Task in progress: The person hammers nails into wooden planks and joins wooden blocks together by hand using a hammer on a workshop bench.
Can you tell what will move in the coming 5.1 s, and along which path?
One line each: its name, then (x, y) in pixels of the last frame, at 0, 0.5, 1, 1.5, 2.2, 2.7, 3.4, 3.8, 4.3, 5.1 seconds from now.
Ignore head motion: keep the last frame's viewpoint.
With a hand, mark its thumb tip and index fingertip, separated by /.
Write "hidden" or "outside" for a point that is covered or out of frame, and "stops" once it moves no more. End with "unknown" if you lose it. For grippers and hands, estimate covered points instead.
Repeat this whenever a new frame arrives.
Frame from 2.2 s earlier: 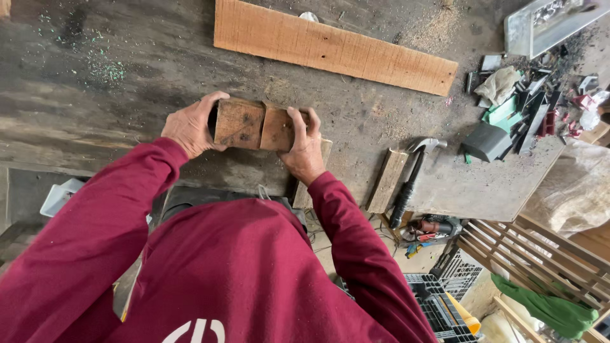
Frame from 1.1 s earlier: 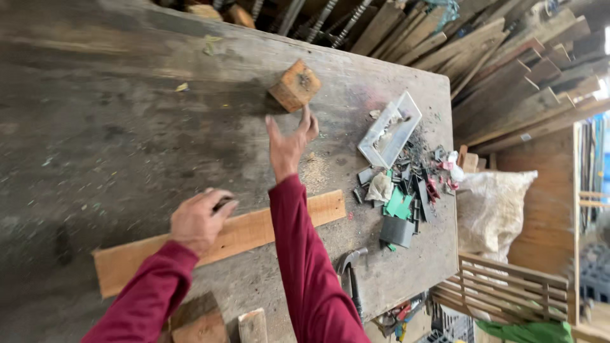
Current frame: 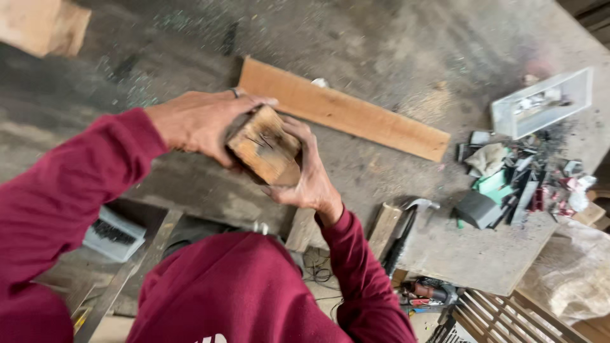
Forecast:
light wooden block with dark stain: (265, 146) (200, 149) (205, 138) (263, 178) (326, 223) (246, 177) (221, 171) (228, 174) stops
reddish wooden block with two nail holes: hidden (247, 152) (250, 148) (303, 189) (355, 232) (342, 225) (335, 226) (278, 209) (276, 215) (285, 210)
small brown wooden block: (293, 160) (285, 162) (284, 162) (331, 202) (368, 236) (360, 226) (378, 237) (367, 235) stops
left hand: (237, 180)/(270, 104) (196, 177)/(191, 123) (194, 163)/(196, 109) (247, 200)/(254, 149) (309, 236)/(318, 194) (238, 196)/(231, 156) (210, 193)/(204, 140) (218, 230)/(213, 213) (265, 233)/(253, 205) (252, 228)/(246, 219)
right hand: (267, 192)/(284, 128) (266, 181)/(280, 136) (268, 176)/(283, 137) (319, 221)/(344, 186) (366, 257)/(391, 231) (362, 250)/(380, 223) (330, 247)/(344, 209) (265, 229)/(296, 191) (294, 247)/(312, 204) (292, 236)/(321, 197)

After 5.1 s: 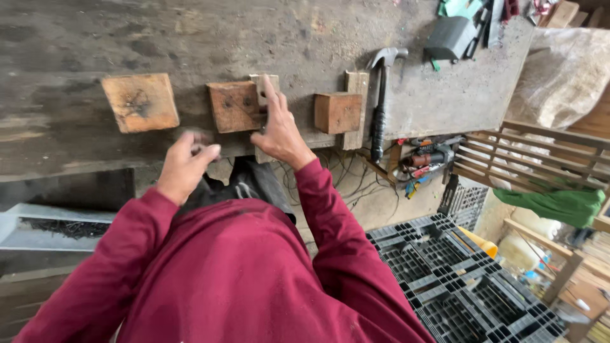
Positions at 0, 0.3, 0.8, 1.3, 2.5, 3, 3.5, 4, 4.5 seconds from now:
reddish wooden block with two nail holes: (235, 106) (247, 85) stops
small brown wooden block: (337, 112) (337, 112) (337, 112) (337, 112) (345, 132) (331, 137) (332, 134) (338, 109) (339, 113)
long orange-brown wooden plank: outside outside outside outside (273, 108) (266, 113) (265, 106) (253, 66) (239, 83)
left hand: (213, 145)/(203, 140) (156, 130)/(154, 129) outside (163, 29)/outside (231, 139)/(223, 79) (332, 138)/(341, 94) (334, 134)/(343, 86) (345, 90)/(347, 31) (341, 111)/(344, 57)
right hand: (259, 136)/(271, 77) (276, 136)/(283, 96) outside outside (351, 141)/(377, 115) (319, 138)/(360, 117) (315, 135)/(360, 114) (325, 136)/(366, 110) (334, 125)/(359, 79)

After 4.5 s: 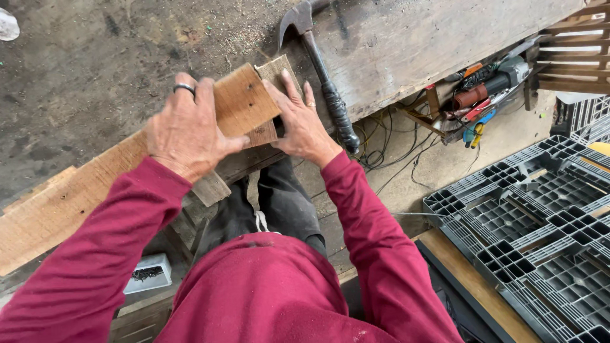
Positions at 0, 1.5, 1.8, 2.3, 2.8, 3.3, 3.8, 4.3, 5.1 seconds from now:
small brown wooden block: (262, 132) (265, 97) (264, 97) (262, 97) (262, 95) (262, 102) hidden hidden hidden
long orange-brown wooden plank: (110, 176) (145, 176) (144, 177) (144, 179) (146, 180) (130, 187) stops
claw hammer with black grip: (322, 74) (322, 74) (322, 74) (322, 74) (322, 74) (320, 76) (339, 160) (315, 209) (298, 203)
small metal nail: hidden hidden hidden hidden hidden (236, 177) (253, 137) (278, 119) (284, 133)
left hand: (245, 142)/(205, 86) (257, 154)/(232, 107) (256, 158)/(231, 107) (257, 160)/(230, 109) (257, 167)/(227, 108) (226, 157)/(242, 156) (243, 127)/(247, 124) (273, 123)/(273, 117) (286, 135)/(289, 128)
right hand: (267, 145)/(264, 83) (270, 148)/(263, 88) (270, 149)/(261, 89) (270, 153)/(262, 89) (282, 143)/(266, 85) (322, 120)/(339, 95) (316, 200)/(325, 184) (285, 247)/(292, 231) (289, 239)/(291, 228)

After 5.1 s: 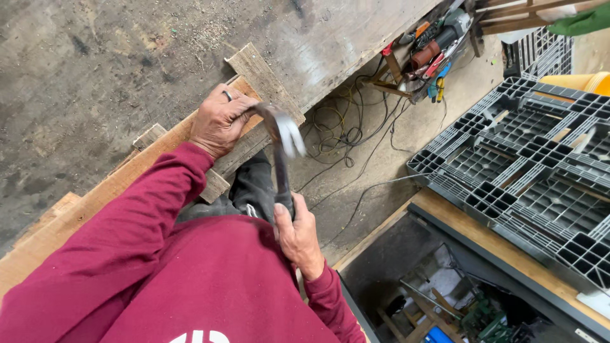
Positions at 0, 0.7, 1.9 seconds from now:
claw hammer with black grip: (282, 176) (287, 174) (444, 270)
left hand: (256, 112)/(257, 104) (219, 101)/(215, 66) (207, 81)/(201, 47)
right hand: (281, 211)/(281, 202) (283, 194)/(284, 199) (346, 189)/(331, 194)

